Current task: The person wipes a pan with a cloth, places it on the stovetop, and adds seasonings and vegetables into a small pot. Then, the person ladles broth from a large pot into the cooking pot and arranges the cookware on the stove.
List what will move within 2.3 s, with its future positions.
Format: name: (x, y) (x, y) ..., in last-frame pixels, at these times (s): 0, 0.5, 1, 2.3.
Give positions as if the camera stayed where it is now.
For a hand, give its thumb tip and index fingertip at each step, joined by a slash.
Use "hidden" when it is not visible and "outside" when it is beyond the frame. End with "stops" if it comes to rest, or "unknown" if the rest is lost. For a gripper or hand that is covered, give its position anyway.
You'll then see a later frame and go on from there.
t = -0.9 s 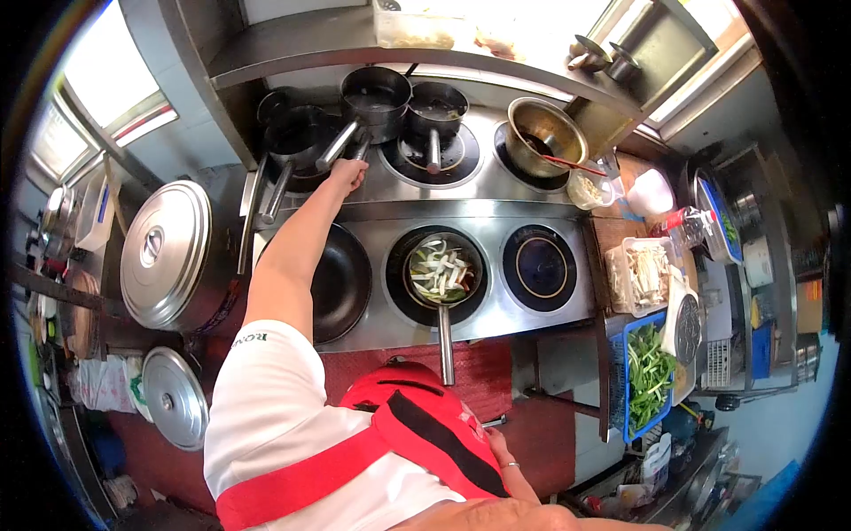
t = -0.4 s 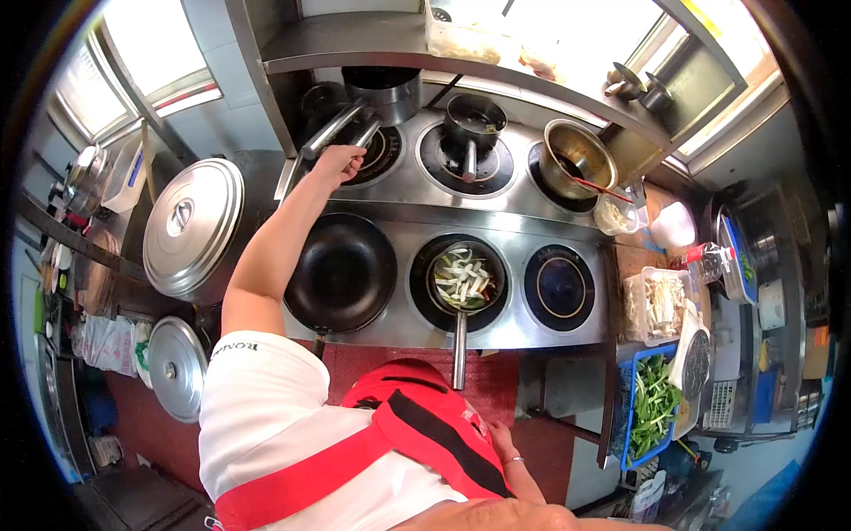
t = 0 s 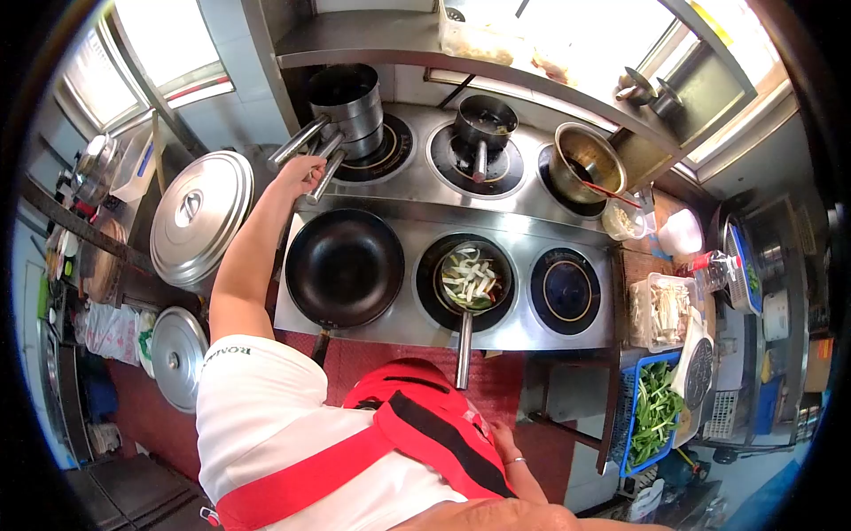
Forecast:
single dark saucepan with steel handle: (485, 123) (485, 123) (493, 125) (360, 13)
left hand: (325, 158)/(321, 162) (351, 171)/(336, 153) (491, 159)/(488, 168) (300, 33)/(302, 48)

